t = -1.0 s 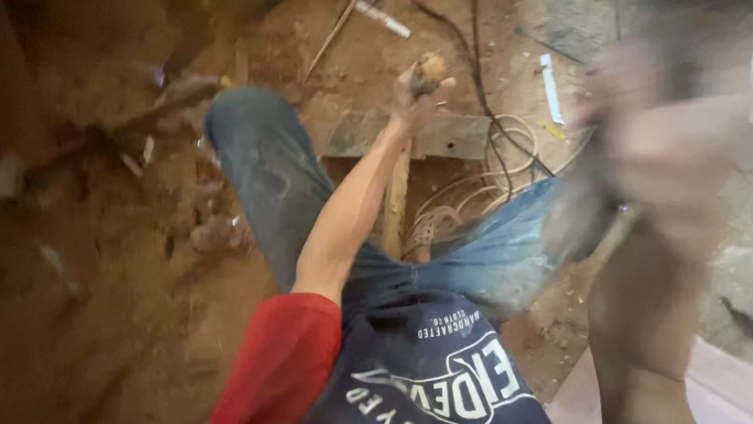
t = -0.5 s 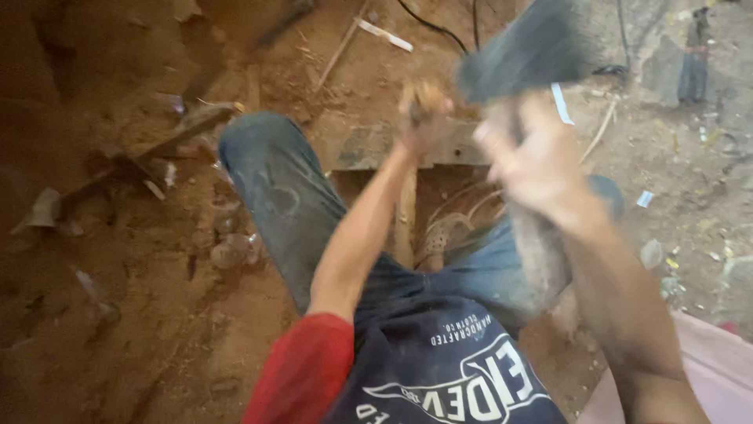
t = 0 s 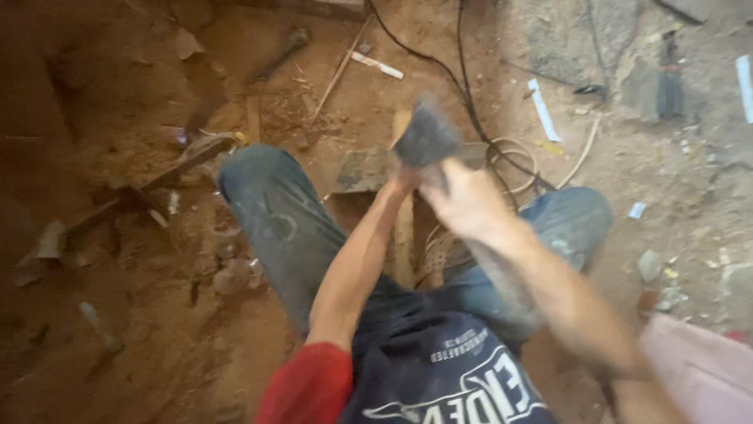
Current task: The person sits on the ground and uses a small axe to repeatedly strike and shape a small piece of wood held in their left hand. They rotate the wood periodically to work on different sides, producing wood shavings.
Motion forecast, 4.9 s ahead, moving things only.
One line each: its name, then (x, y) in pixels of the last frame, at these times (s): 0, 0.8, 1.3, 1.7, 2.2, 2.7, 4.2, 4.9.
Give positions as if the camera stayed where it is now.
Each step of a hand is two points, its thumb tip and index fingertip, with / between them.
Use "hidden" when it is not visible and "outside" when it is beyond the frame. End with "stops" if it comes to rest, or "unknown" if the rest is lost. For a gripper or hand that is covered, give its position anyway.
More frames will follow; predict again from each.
small axe with wooden handle: (447, 183) (551, 124) (491, 157) (448, 165) (497, 177) (478, 196) (574, 150) (463, 195)
chisel with wooden handle: (406, 163) (411, 122) (410, 126) (405, 141) (413, 115) (410, 102) (416, 157) (410, 167)
left hand: (439, 135)/(430, 130) (431, 127)/(426, 125) (434, 136)/(427, 126) (435, 133)/(429, 121) (435, 91)/(427, 91) (426, 67)/(427, 78) (433, 158)/(424, 160) (436, 167)/(427, 157)
right hand: (428, 173)/(444, 167) (508, 135)/(515, 128) (471, 154)/(483, 148) (431, 150)/(443, 136) (476, 177)/(477, 186) (458, 192)/(462, 199) (503, 161)/(504, 166) (443, 188)/(449, 177)

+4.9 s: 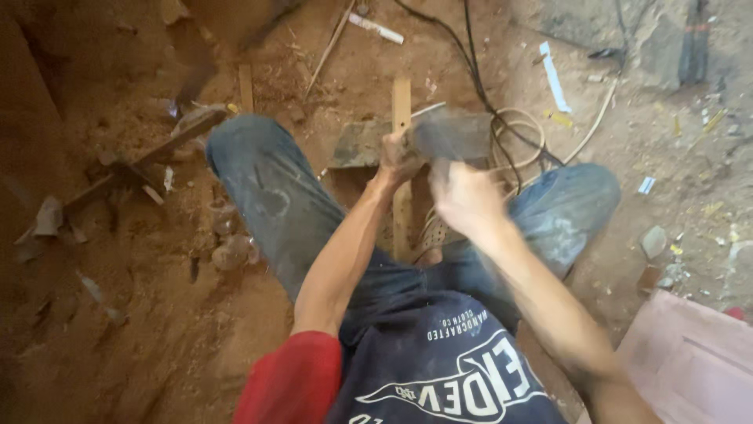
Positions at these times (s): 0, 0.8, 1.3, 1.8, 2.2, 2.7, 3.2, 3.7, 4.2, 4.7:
small axe with wooden handle: (456, 171) (495, 180) (487, 182) (551, 119) (461, 105) (449, 130) (443, 128) (444, 138) (478, 102) (490, 112)
chisel with wooden handle: (406, 146) (405, 78) (417, 84) (403, 89) (364, 99) (401, 112) (400, 109) (401, 116) stops
left hand: (432, 146)/(423, 135) (443, 70)/(427, 76) (449, 70)/(436, 74) (429, 78)/(424, 79) (394, 83)/(386, 91) (424, 90)/(418, 82) (433, 97)/(423, 93) (434, 105)/(422, 91) (435, 106)/(423, 93) (435, 103)/(419, 98)
right hand: (436, 163)/(443, 152) (473, 184)/(477, 189) (464, 181)/(470, 186) (507, 131)/(515, 110) (442, 113)/(457, 99) (430, 113)/(446, 100) (430, 128)/(451, 111) (428, 142)/(445, 117) (442, 106)/(456, 91) (468, 121)/(473, 109)

